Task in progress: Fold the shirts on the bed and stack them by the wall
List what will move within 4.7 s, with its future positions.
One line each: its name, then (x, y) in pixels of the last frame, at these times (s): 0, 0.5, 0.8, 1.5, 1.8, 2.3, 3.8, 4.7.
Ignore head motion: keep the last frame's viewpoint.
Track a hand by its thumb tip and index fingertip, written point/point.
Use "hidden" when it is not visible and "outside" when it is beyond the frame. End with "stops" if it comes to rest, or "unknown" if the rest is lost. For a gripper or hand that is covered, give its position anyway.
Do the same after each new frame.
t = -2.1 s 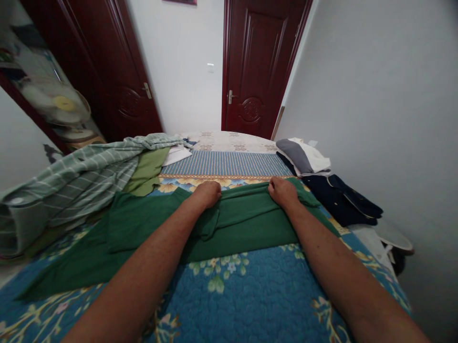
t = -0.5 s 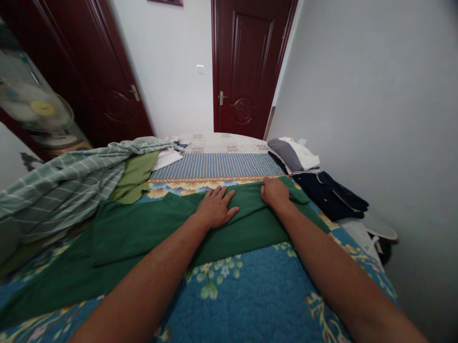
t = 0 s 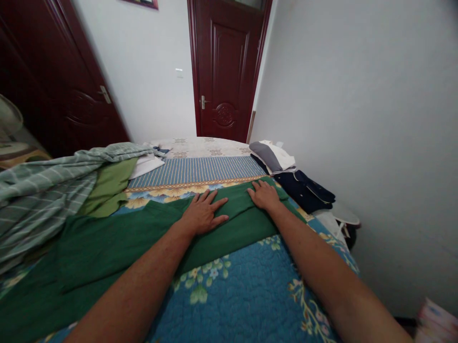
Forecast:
dark green T-shirt: (179, 233) (177, 238) (182, 236) (190, 233) (182, 235) (169, 240) (170, 237) (168, 235)
left hand: (228, 216)/(228, 199) (230, 221)/(226, 198) (231, 222)/(222, 197) (182, 229)/(175, 209) (184, 233)/(173, 210) (184, 231)/(172, 209) (187, 236)/(189, 234) (184, 235)/(185, 233)
right hand: (249, 189)/(253, 183) (245, 191)/(250, 182) (233, 202)/(236, 192) (243, 194)/(249, 187) (234, 201)/(235, 190) (226, 220)/(230, 203) (281, 199)/(277, 195) (262, 203)/(261, 202)

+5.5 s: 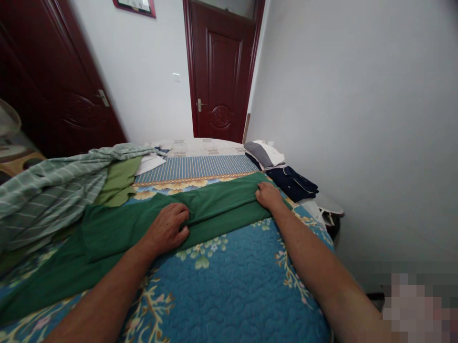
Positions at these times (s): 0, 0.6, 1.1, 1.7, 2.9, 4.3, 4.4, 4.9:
dark green T-shirt: (172, 223) (173, 223) (173, 224) (174, 222) (185, 219) (195, 216) (195, 217) (187, 222)
left hand: (188, 226)/(189, 224) (191, 220)/(186, 203) (192, 220)/(187, 203) unknown
right hand: (258, 190)/(257, 187) (243, 188)/(249, 181) (238, 181)/(250, 177) (201, 204)/(200, 193) (247, 188)/(250, 182) stops

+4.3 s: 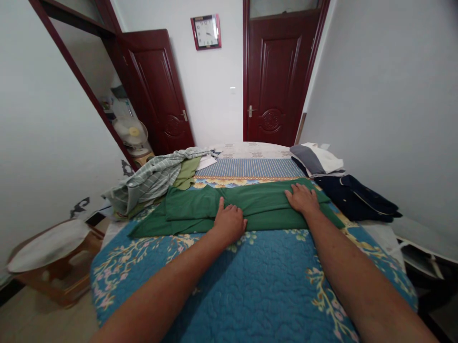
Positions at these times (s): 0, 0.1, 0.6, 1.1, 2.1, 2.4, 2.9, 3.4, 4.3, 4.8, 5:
dark green T-shirt: (233, 208) (232, 208) (226, 211) (219, 212) (218, 209) (222, 207) (219, 208) (220, 209) (206, 210) stops
left hand: (247, 219)/(241, 215) (244, 219)/(241, 215) (238, 212)/(230, 198) (238, 214)/(241, 201) (239, 217)/(241, 205) (208, 195)/(207, 185) (197, 204)/(195, 200) stops
right hand: (287, 191)/(293, 186) (287, 191)/(293, 186) (288, 190)/(293, 185) (276, 205)/(282, 195) (319, 198)/(324, 201) (321, 198)/(328, 202) (325, 191)/(329, 200) (311, 190)/(316, 194) (245, 201)/(248, 198) (242, 207)/(247, 205) (241, 212)/(245, 211)

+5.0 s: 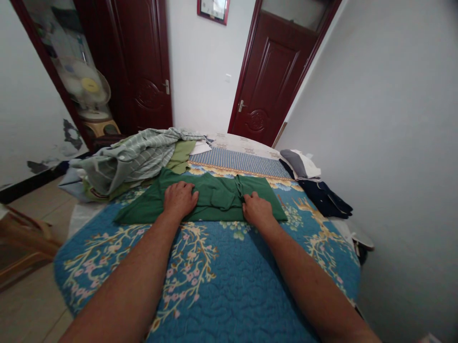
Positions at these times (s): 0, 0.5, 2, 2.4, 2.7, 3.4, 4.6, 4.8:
dark green T-shirt: (206, 198) (203, 200) (209, 200) (205, 202) (206, 201) (211, 199) (212, 201) (216, 199)
left hand: (197, 192)/(193, 189) (199, 192)/(197, 188) (256, 217)/(251, 201) (257, 218)/(250, 201) (256, 216)/(250, 200) (218, 197)/(216, 193) (206, 190)/(206, 192) (206, 190)/(206, 191)
right hand: (244, 204)/(247, 202) (258, 192)/(257, 187) (255, 183)/(261, 181) (257, 180)/(262, 180) (261, 192)/(267, 186) (281, 202)/(277, 199) (270, 192)/(268, 196) (277, 190)/(274, 191)

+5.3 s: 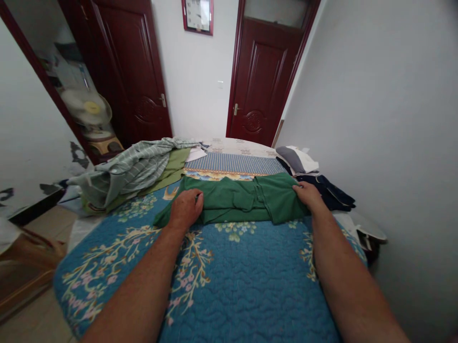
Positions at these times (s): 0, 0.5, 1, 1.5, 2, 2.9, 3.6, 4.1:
dark green T-shirt: (235, 201) (223, 200) (213, 201) (212, 201) (211, 202) (211, 201) stops
left hand: (201, 195)/(203, 196) (198, 193)/(201, 195) (197, 194)/(200, 196) (202, 196)/(205, 198) (232, 216)/(231, 203) (230, 216)/(227, 202) (230, 216)/(226, 202) (241, 196)/(240, 184)
right hand: (294, 187)/(293, 188) (264, 171)/(264, 171) (223, 193)/(229, 190) (219, 196)/(222, 196) (238, 187)/(241, 179) (242, 177)/(243, 181) (242, 201)/(249, 190) (242, 206)/(249, 193)

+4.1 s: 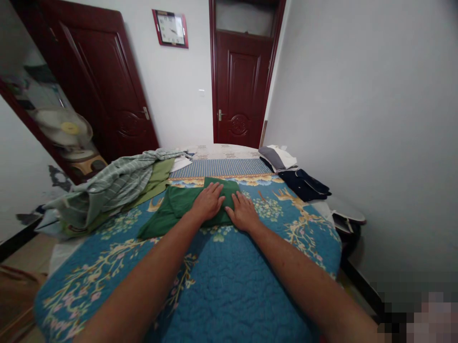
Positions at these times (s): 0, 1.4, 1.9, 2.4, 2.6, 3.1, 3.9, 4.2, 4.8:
dark green T-shirt: (195, 205) (197, 208) (200, 208) (202, 209) (204, 209) (219, 208) (197, 214) stops
left hand: (224, 199)/(222, 188) (205, 222)/(203, 211) (171, 210)/(169, 203) (163, 214)/(160, 220) (166, 214)/(163, 220) (179, 218)/(178, 222) (181, 212)/(180, 220) (186, 217)/(180, 225) (178, 227)/(170, 226)

